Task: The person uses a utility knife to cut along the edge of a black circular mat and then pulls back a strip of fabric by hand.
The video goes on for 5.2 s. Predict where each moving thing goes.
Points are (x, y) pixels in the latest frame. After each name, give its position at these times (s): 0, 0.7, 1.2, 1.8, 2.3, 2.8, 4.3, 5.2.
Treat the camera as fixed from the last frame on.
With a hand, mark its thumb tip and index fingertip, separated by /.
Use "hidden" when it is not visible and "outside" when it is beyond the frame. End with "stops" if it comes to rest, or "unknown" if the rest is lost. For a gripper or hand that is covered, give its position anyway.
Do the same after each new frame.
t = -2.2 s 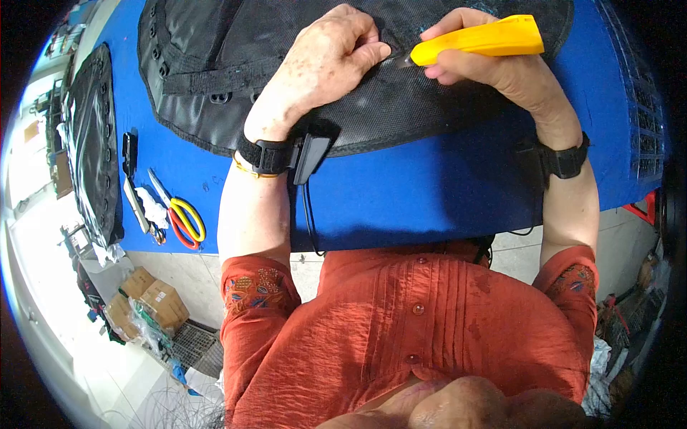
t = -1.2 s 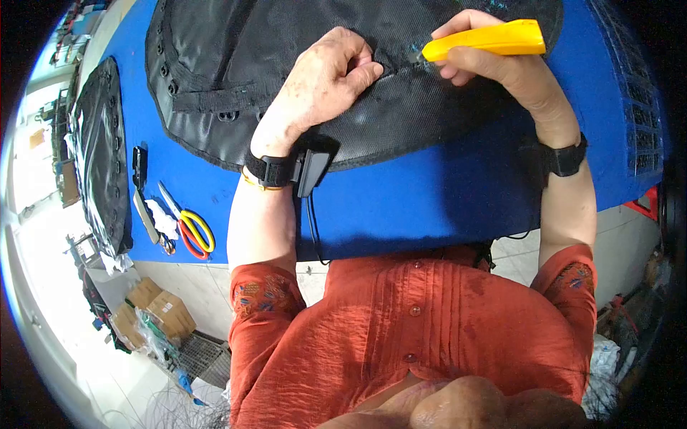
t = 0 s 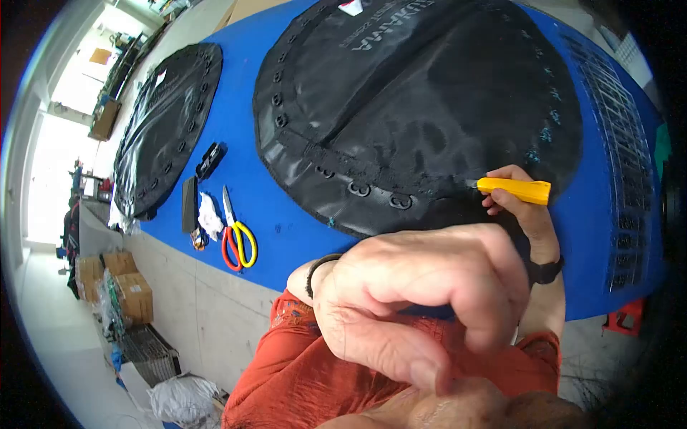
left hand: (413, 417)/(474, 363) (399, 352)/(432, 324) (416, 339)/(421, 307) (418, 385)/(444, 345) (440, 422)/(473, 403) (450, 425)/(458, 404) (461, 417)/(460, 403) (494, 309)/(486, 292)

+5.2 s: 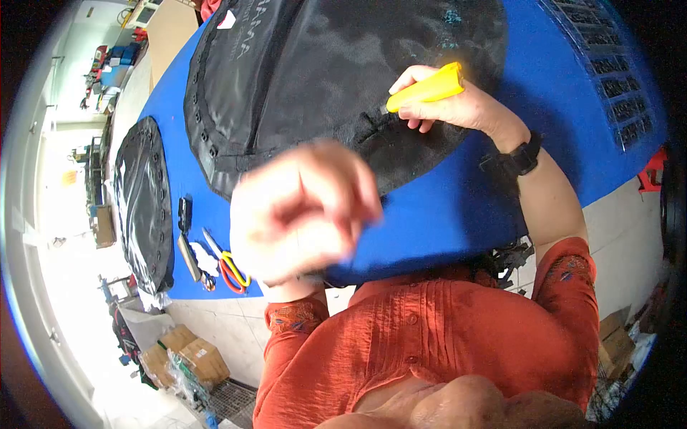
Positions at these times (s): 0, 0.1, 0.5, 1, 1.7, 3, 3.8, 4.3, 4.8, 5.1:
yellow utility knife: (425, 89) (424, 91) (423, 89) (422, 80) (419, 93) (411, 105) (409, 103) (411, 99) (421, 84) (414, 99)
left hand: (341, 250)/(344, 229) (328, 135)/(327, 141) (370, 134)/(356, 119) (371, 138)/(365, 122) (366, 135)/(359, 126) (358, 130)/(352, 129) stops
right hand: (402, 111)/(393, 96) (402, 114)/(391, 98) (404, 116)/(385, 93) (403, 100)/(388, 86) (400, 110)/(387, 107) (392, 124)/(380, 118) (390, 122)/(378, 114) (391, 122)/(380, 112) (402, 103)/(393, 96) (393, 119)/(384, 114)

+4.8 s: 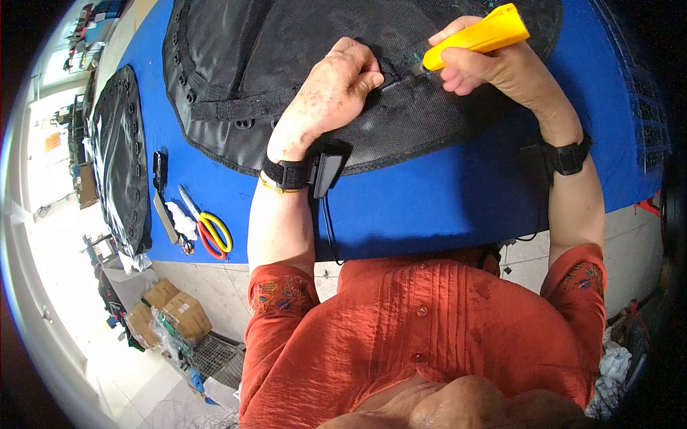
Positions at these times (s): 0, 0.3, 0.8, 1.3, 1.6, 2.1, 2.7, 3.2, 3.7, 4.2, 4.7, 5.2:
yellow utility knife: (476, 39) (467, 54) (458, 57) (456, 63) (456, 63) (459, 78) (460, 71) (454, 70) (454, 68) (455, 92) stops
right hand: (449, 55)/(434, 45) (438, 72)/(422, 63) (432, 77)/(413, 63) (433, 93)/(415, 69) (433, 95)/(415, 69) (437, 113)/(417, 84) (436, 99)/(418, 73) (430, 96)/(416, 73) (434, 92)/(415, 67) (432, 115)/(425, 86) stops

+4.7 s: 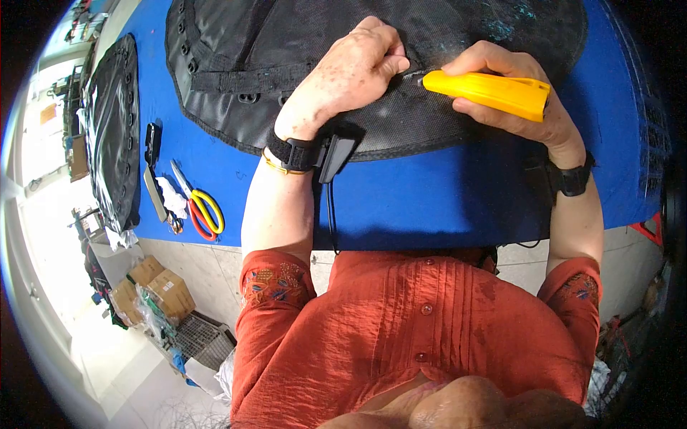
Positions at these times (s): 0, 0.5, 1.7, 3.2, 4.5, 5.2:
yellow utility knife: (486, 91) (486, 89) hidden (495, 86) (495, 81) (501, 75)

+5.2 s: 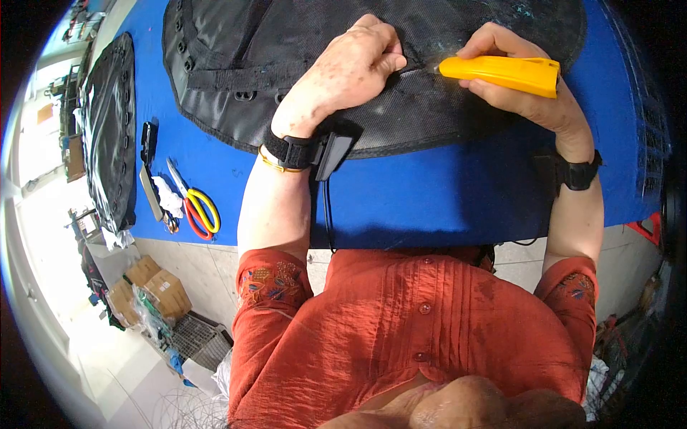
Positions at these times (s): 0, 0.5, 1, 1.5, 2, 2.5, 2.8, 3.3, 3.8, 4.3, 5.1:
yellow utility knife: (499, 73) (498, 74) (500, 73) (489, 84) (484, 85) (483, 84) (483, 84) (484, 82) (482, 82) (482, 82) (488, 80)
right hand: (476, 93)/(466, 63) (475, 93)/(465, 66) (474, 90)/(464, 63) (468, 106)/(456, 75) (462, 108)/(451, 77) (462, 107)/(450, 76) (460, 105)/(449, 74) (461, 103)/(449, 75) (459, 103)/(450, 75) (459, 103)/(451, 74) (463, 99)/(456, 73)

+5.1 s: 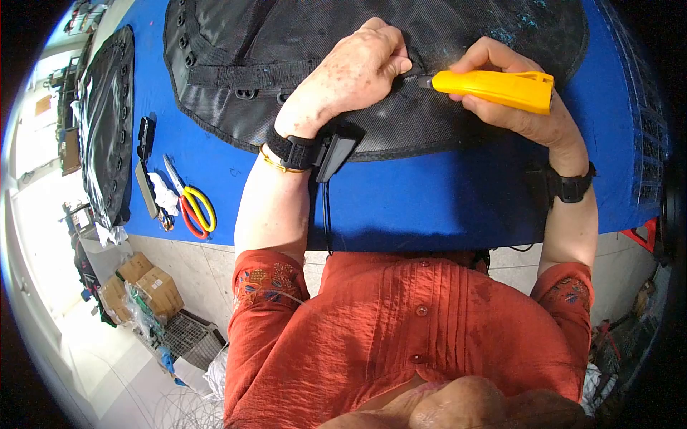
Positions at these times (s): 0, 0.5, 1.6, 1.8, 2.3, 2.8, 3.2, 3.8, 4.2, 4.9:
right hand: (467, 106)/(462, 79) (473, 97)/(467, 75) (476, 101)/(465, 72) (474, 106)/(468, 77) (469, 103)/(463, 78) (475, 94)/(467, 70) (476, 94)/(465, 70) (471, 98)/(470, 75) (468, 100)/(467, 77) (481, 113)/(478, 79)

